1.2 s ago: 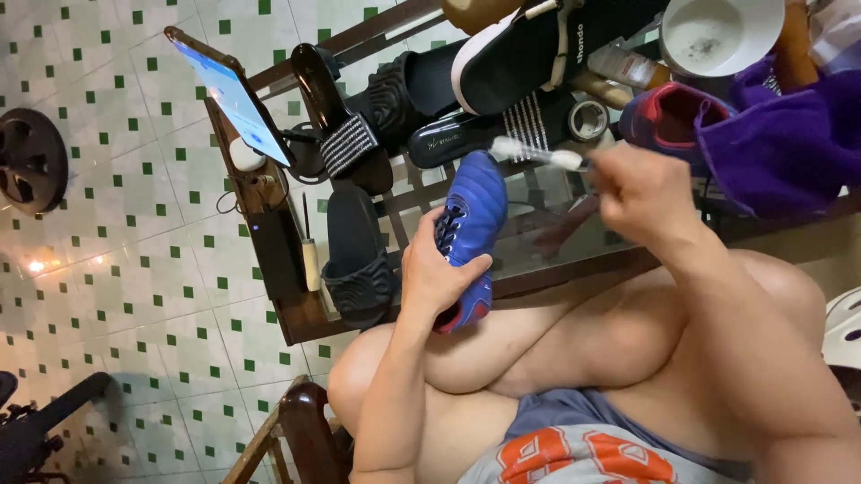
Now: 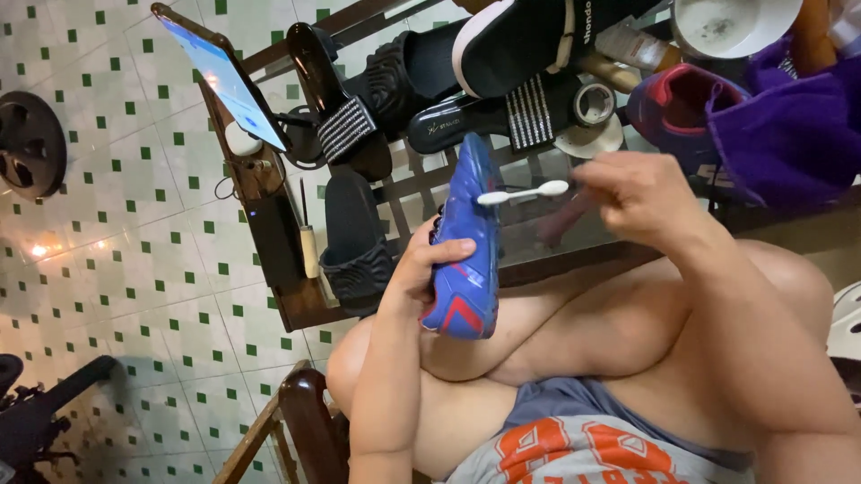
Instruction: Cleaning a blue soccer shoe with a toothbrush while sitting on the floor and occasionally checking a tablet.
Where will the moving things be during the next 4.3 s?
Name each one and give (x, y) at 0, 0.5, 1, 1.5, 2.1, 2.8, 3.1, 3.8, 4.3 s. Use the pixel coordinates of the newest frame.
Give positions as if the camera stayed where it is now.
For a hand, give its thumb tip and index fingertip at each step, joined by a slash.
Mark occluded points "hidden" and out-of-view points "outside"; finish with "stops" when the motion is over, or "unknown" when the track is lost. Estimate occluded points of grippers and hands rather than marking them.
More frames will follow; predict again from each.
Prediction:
blue soccer shoe: (467, 235) (464, 224) (457, 215) (467, 217) (461, 210) (460, 218) (471, 231) (468, 232) (475, 227)
white toothbrush: (541, 191) (524, 250) (517, 259) (515, 242) (520, 261) (519, 236) (537, 187) (530, 254) (550, 153)
left hand: (482, 249)/(474, 226) (448, 206)/(464, 201) (449, 202)/(453, 190) (462, 204)/(454, 184) (462, 211)/(444, 186) (453, 213)/(453, 194) (459, 218)/(470, 205) (436, 202)/(474, 209) (464, 213)/(467, 177)
right hand: (596, 186)/(587, 201) (579, 230)/(570, 251) (566, 240)/(569, 253) (567, 227)/(567, 240) (553, 242)/(567, 251) (579, 229)/(560, 226) (618, 196)/(582, 190) (581, 244)/(553, 241) (610, 170)/(601, 183)

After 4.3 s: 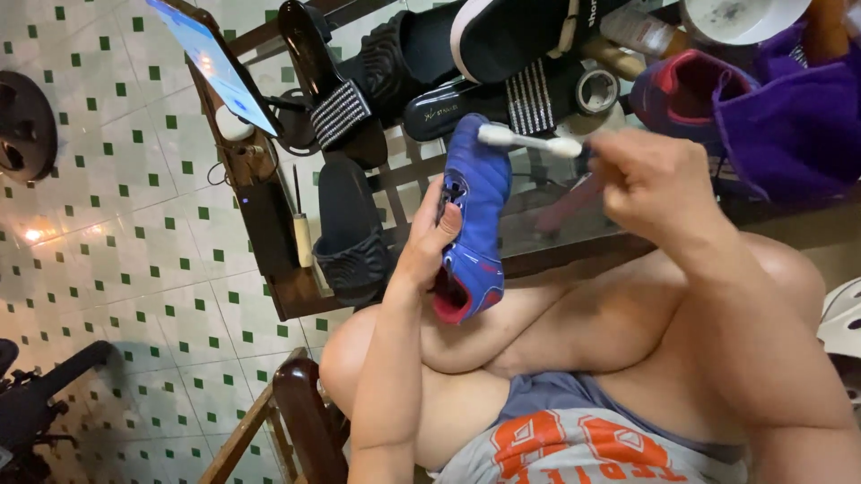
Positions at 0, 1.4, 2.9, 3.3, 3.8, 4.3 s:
blue soccer shoe: (472, 219) (455, 199) (464, 232) stops
white toothbrush: (550, 144) (554, 126) (552, 116) stops
left hand: (461, 206)/(465, 168) (480, 207)/(406, 164) (253, 168)/(183, 153) (262, 163)/(216, 145) (266, 162)/(213, 141) (273, 161)/(205, 142)
right hand: (611, 163)/(603, 176) (593, 158)/(593, 160) (580, 151)/(575, 141) (585, 148)/(578, 138) (578, 152)/(572, 144) (577, 149)/(571, 141)

